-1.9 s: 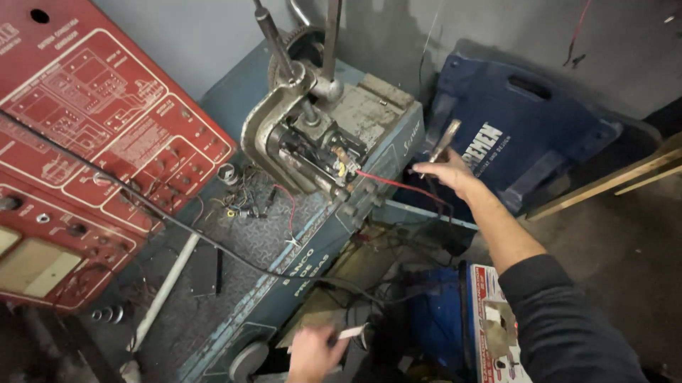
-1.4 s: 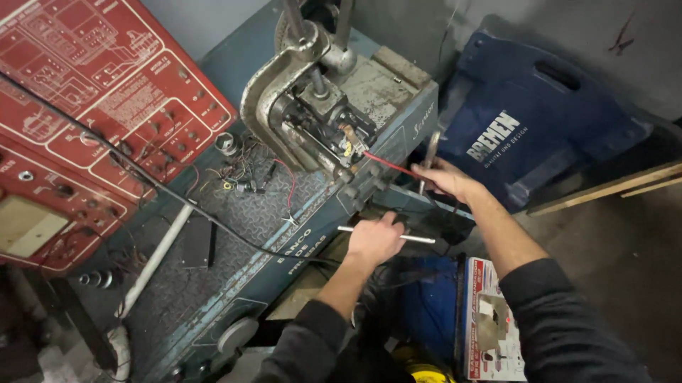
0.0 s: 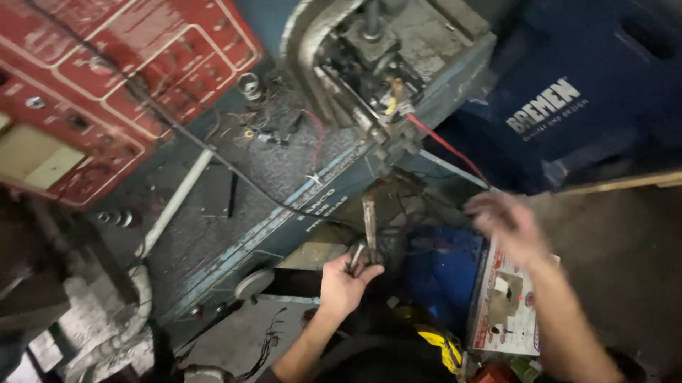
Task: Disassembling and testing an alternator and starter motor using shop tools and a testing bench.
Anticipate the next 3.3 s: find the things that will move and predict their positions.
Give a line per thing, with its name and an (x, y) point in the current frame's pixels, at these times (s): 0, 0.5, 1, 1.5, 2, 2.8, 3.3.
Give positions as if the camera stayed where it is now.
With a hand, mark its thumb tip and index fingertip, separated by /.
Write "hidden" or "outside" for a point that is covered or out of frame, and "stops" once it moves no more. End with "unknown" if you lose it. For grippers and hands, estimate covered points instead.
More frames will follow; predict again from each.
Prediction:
thin metal rod: (355, 260) (334, 295) (301, 285) (347, 238) (337, 249) (305, 274) (251, 342)
black cable clamp: (370, 229) (332, 269) (391, 229) (398, 241) (373, 247) (334, 273) (263, 361)
left hand: (381, 268)/(361, 274) (356, 314)/(349, 305) (314, 282)/(302, 296) (356, 239)/(357, 239) (354, 257)/(345, 257) (334, 278)/(322, 273) (287, 358)/(254, 352)
right hand: (475, 223)/(473, 198) (372, 317)/(363, 251) (439, 265)/(409, 219) (434, 258)/(424, 224) (383, 252)/(375, 244) (367, 251)/(359, 266) (330, 351)/(304, 311)

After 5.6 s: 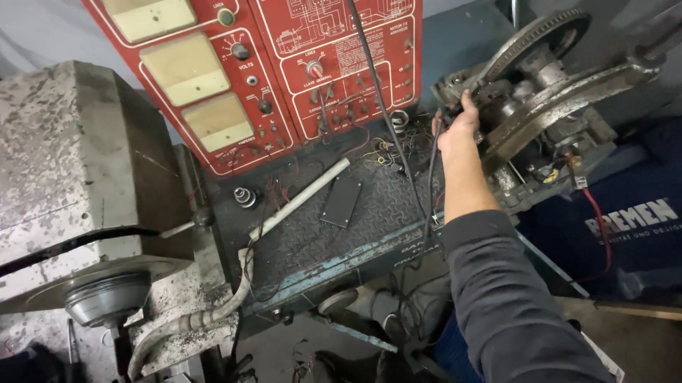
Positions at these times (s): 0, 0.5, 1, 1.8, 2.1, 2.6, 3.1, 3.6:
thin metal rod: hidden hidden hidden (580, 226) (590, 202) (578, 198) stops
black cable clamp: (456, 111) (471, 114) stops
right hand: (466, 89)/(452, 104) (472, 94)/(453, 98) (364, 336)/(361, 321) (594, 242)/(605, 245) (598, 217)/(611, 221) (591, 218)/(591, 221) (592, 220)/(593, 221) (592, 225)/(590, 224)

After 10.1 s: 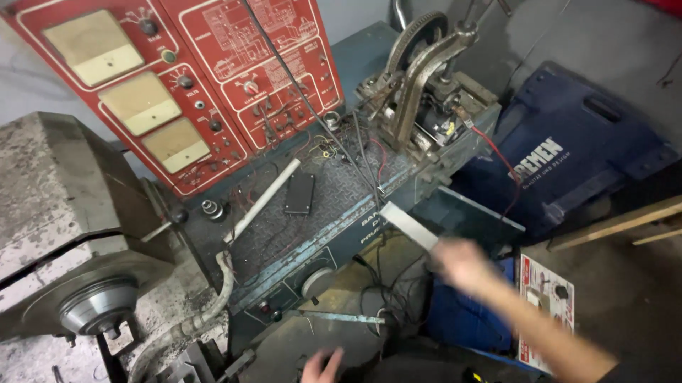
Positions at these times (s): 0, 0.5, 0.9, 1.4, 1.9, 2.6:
thin metal rod: (416, 231) (332, 292) (318, 330) (320, 330) (322, 332) (339, 320)
right hand: (440, 247)/(438, 262) (441, 197)/(449, 195) (459, 121)/(460, 136) (456, 119)/(453, 130) (460, 122)/(459, 133) (451, 164)/(464, 158)

